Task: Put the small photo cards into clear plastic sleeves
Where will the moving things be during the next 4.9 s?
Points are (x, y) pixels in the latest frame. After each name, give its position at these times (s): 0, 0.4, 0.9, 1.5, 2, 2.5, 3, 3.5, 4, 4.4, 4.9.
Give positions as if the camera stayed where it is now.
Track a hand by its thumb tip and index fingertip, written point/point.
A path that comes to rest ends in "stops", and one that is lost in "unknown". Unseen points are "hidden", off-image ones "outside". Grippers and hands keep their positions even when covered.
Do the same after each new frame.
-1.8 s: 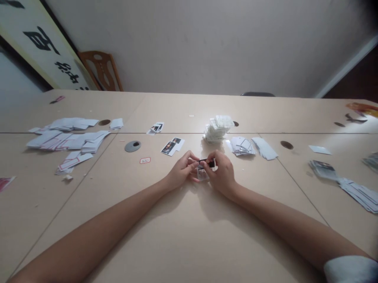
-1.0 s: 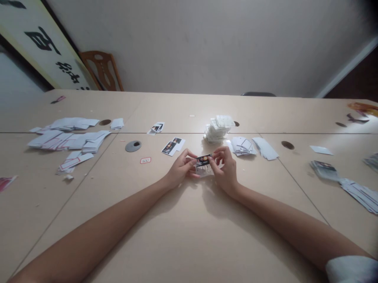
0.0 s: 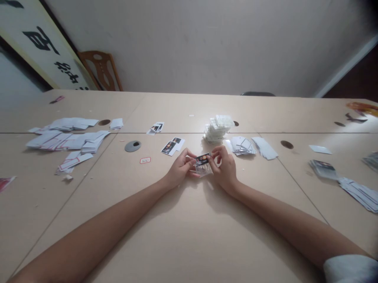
dark photo card sticker: (203, 159) (203, 159) (204, 158) (199, 156) (197, 152) (202, 155) (216, 141) (327, 130) (371, 157) (332, 165) (328, 165)
clear plastic sleeve: (204, 167) (203, 167) (204, 166) (200, 163) (200, 159) (206, 159) (219, 147) (327, 141) (371, 166) (328, 169) (325, 168)
left hand: (200, 159)/(194, 159) (199, 159)/(195, 159) (199, 159)/(194, 159) (201, 163)/(191, 155) (198, 162)/(190, 152) (201, 168)/(195, 153) (174, 146)/(172, 140) (177, 150)/(171, 141) (174, 149)/(172, 142) (171, 145)/(171, 137) (173, 145)/(174, 138)
right hand: (211, 157)/(213, 154) (211, 157)/(212, 153) (212, 153)/(216, 151) (209, 156)/(214, 151) (202, 161)/(211, 148) (200, 167)/(209, 147) (211, 153)/(225, 140) (294, 140)/(342, 133) (327, 156)/(371, 158) (310, 162)/(344, 166) (304, 156)/(335, 149)

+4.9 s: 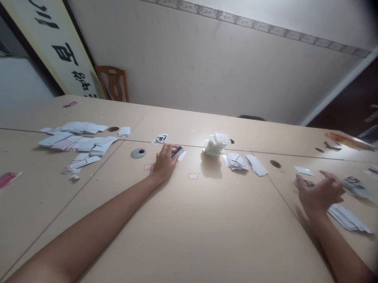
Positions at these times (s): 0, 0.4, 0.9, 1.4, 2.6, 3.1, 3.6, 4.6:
dark photo card sticker: (176, 151) (187, 157) (200, 149) (199, 149) (190, 158) (187, 163) stops
white sticker backing paper: hidden (186, 160) (197, 155) (196, 154) (191, 162) (190, 165) stops
left hand: (177, 155)/(178, 149) (183, 161)/(188, 155) (183, 163)/(181, 155) (182, 164)/(182, 158) (188, 162)/(190, 159) (188, 163)/(189, 164) stops
right hand: (291, 175)/(315, 170) (202, 160)/(203, 159) (202, 155)/(203, 159) (202, 155)/(203, 159) (193, 161)/(192, 163) (192, 163)/(191, 165) stops

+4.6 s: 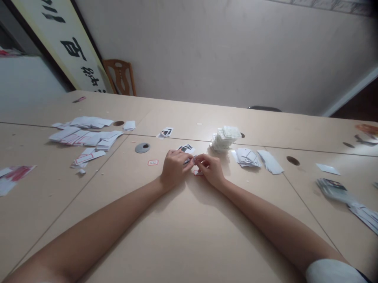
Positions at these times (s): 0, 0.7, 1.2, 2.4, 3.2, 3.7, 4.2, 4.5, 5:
dark photo card sticker: (190, 160) (191, 157) (193, 154) (193, 159) (192, 157) (192, 156) (195, 151) (193, 155) (188, 156)
left hand: (192, 159)/(192, 161) (191, 157)/(192, 158) (192, 156)/(193, 156) (192, 158)/(194, 160) (190, 158)/(194, 151) (187, 157)/(193, 150) (194, 158)/(191, 151) (191, 157)/(190, 157) (189, 158)/(191, 154)
right hand: (195, 161)/(195, 163) (196, 163)/(197, 164) (196, 160)/(200, 164) (195, 160)/(198, 165) (198, 162)/(201, 166) (199, 162)/(202, 165) stops

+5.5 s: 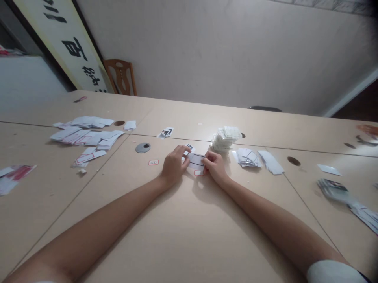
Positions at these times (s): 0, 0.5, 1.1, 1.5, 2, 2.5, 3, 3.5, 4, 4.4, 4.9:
dark photo card sticker: (187, 155) (187, 154) (190, 151) (193, 151) (191, 150) (195, 155) (200, 161) (257, 116) (237, 119) (229, 126) (219, 143)
white sticker backing paper: (197, 162) (201, 162) (206, 159) (212, 159) (254, 151) (249, 157) stops
clear plastic sleeve: hidden hidden hidden hidden hidden hidden hidden (231, 132) (227, 136) (210, 154) (201, 161)
left hand: (185, 158)/(190, 154) (184, 157)/(190, 154) (187, 153)/(187, 150) (190, 153)/(189, 154) (190, 153)/(189, 154) (194, 157)/(189, 152) (195, 165)/(197, 165) (193, 160)/(195, 152) (191, 160)/(195, 152) (194, 161)/(195, 151) (200, 169)/(198, 160)
right hand: (203, 161)/(207, 163) (210, 159)/(214, 163) (216, 157)/(221, 163) (221, 156)/(225, 163) (256, 154)/(259, 158) (242, 155)/(245, 159) (204, 160)/(204, 166) (236, 139)/(252, 121) (242, 136)/(240, 122) (219, 147)/(230, 132) (208, 159)/(219, 148)

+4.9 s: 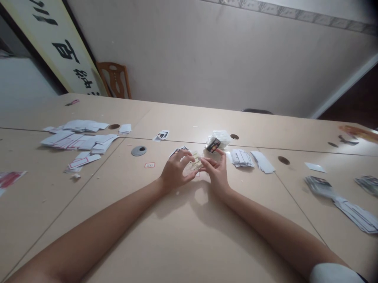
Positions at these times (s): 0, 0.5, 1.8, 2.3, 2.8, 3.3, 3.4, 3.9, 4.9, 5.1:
dark photo card sticker: (213, 145) (211, 151) (210, 149) (210, 148) (207, 147) (204, 146) (205, 146) (207, 144) (212, 152) (202, 166)
left hand: (197, 171)/(194, 162) (194, 167)/(195, 168) (193, 164)/(192, 168) (187, 159)/(185, 163) (198, 173)/(191, 172) (194, 167)/(190, 167) (193, 162)/(189, 161) (193, 163)/(189, 162) (193, 161)/(187, 160) (194, 161)/(190, 157)
right hand: (203, 160)/(214, 150) (201, 164)/(212, 154) (202, 162)/(210, 152) (207, 159)/(211, 152) (206, 159)/(208, 151) (199, 166)/(205, 149) (199, 166)/(204, 149) (199, 166)/(204, 148) (209, 159)/(214, 157) (204, 163)/(209, 168)

